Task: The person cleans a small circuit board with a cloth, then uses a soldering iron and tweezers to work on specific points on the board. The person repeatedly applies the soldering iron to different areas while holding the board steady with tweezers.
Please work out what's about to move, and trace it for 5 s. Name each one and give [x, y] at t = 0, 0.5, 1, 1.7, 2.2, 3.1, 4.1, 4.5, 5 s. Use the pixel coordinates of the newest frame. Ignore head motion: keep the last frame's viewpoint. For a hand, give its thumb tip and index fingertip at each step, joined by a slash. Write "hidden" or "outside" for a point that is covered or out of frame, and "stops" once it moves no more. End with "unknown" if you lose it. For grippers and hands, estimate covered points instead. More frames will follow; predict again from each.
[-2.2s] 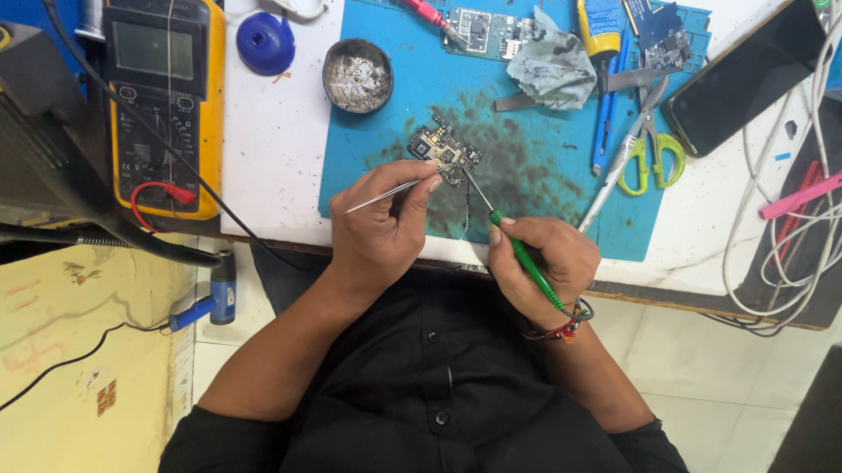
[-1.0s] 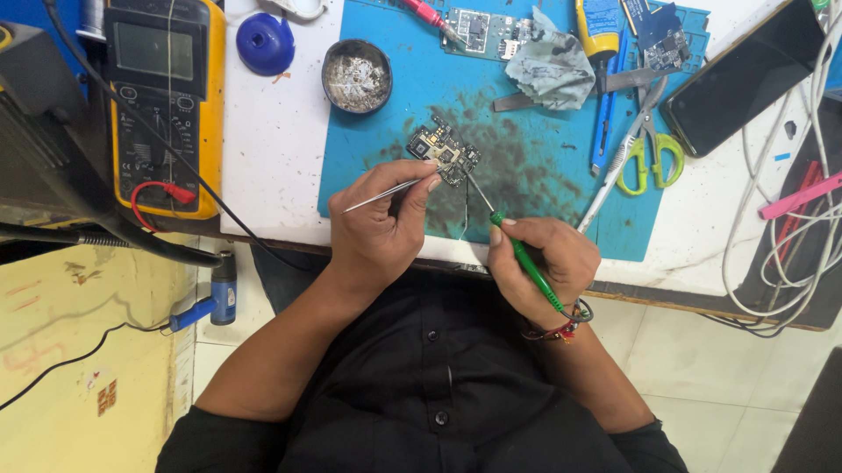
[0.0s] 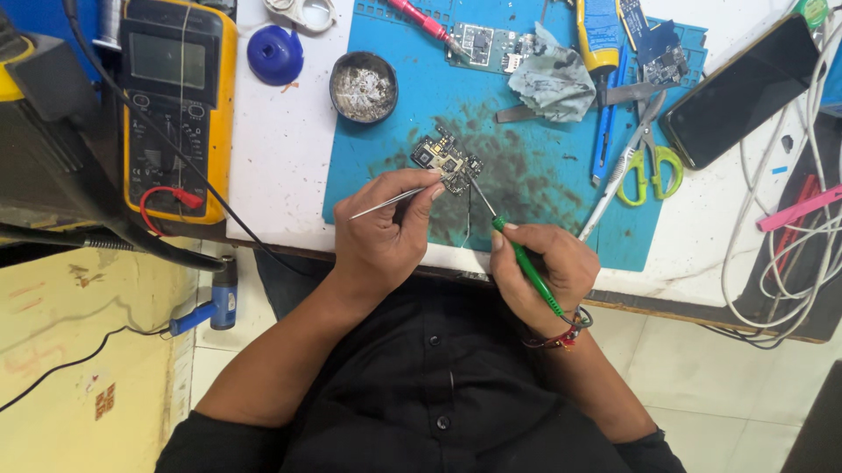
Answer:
green-handled soldering iron: [518, 256] [516, 256] [535, 241] [495, 223] [532, 255] [517, 263] stops
metal tweezers: [401, 198] [399, 199] [393, 192] [362, 203] [387, 199] [396, 207] stops
small black circuit board with gold shielding: [446, 160] [446, 160] [446, 160] [466, 179] [465, 162] stops
left hand: [438, 187]/[431, 175] [438, 187]/[431, 175] [432, 186]/[427, 173] [408, 203]/[401, 187] [429, 196]/[422, 184] [435, 198]/[428, 186] stops
right hand: [499, 233]/[511, 229] [497, 233]/[509, 230] [516, 225]/[518, 212] [452, 213]/[478, 186] [520, 236]/[521, 218] [498, 243]/[515, 244] stops

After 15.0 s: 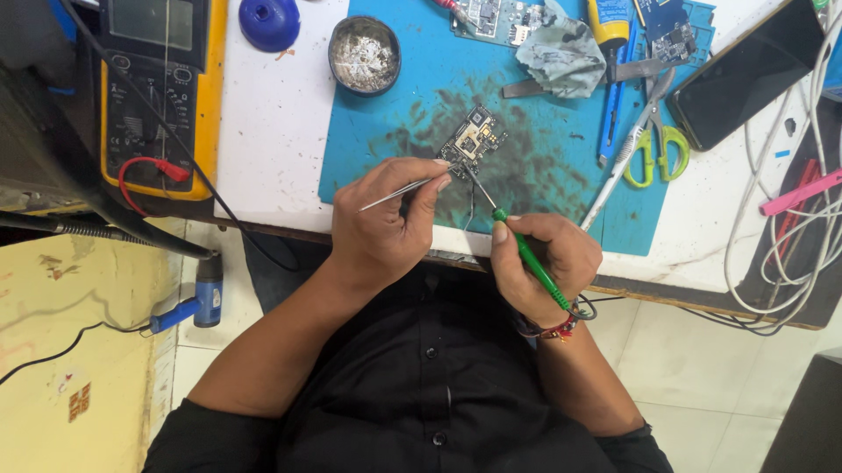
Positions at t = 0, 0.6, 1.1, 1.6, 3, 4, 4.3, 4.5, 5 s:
green-handled soldering iron: [520, 243] [520, 245] [520, 249] [514, 176] [522, 168] [530, 232] stops
metal tweezers: [409, 188] [408, 188] [405, 193] [359, 162] [356, 169] [417, 187] stops
small black circuit board with gold shielding: [471, 141] [471, 141] [471, 141] [475, 145] [454, 136] stops
left hand: [444, 177]/[438, 167] [444, 178]/[438, 168] [443, 178]/[437, 168] [408, 159]/[401, 143] [409, 166]/[402, 148] [455, 173]/[450, 161] stops
right hand: [502, 221]/[516, 223] [502, 223]/[517, 225] [506, 224]/[520, 227] [450, 186]/[506, 134] [498, 162]/[510, 125] [511, 212]/[529, 212] stops

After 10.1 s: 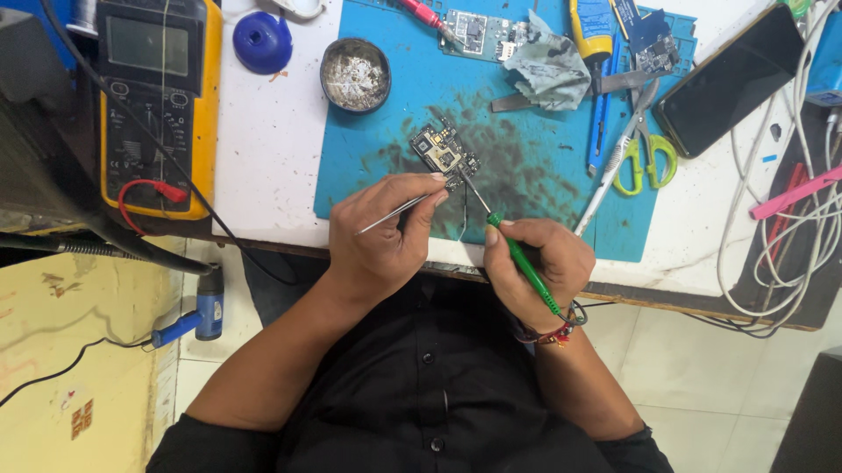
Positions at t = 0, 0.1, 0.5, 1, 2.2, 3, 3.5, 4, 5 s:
green-handled soldering iron: [513, 248] [514, 248] [512, 251] [521, 250] [432, 171] [514, 238] stops
metal tweezers: [407, 206] [406, 206] [407, 206] [400, 202] [271, 187] [382, 189] stops
small black circuit board with gold shielding: [442, 152] [442, 152] [442, 152] [442, 152] [412, 176] [436, 144] stops
left hand: [442, 192]/[436, 182] [442, 193]/[437, 181] [442, 194]/[436, 183] [438, 191]/[432, 178] [323, 174]/[309, 150] [422, 179]/[415, 167] stops
right hand: [496, 226]/[510, 226] [495, 226]/[510, 227] [494, 227]/[509, 227] [503, 229]/[517, 228] [393, 195]/[418, 131] [499, 223]/[515, 219] [491, 224]/[506, 221] stops

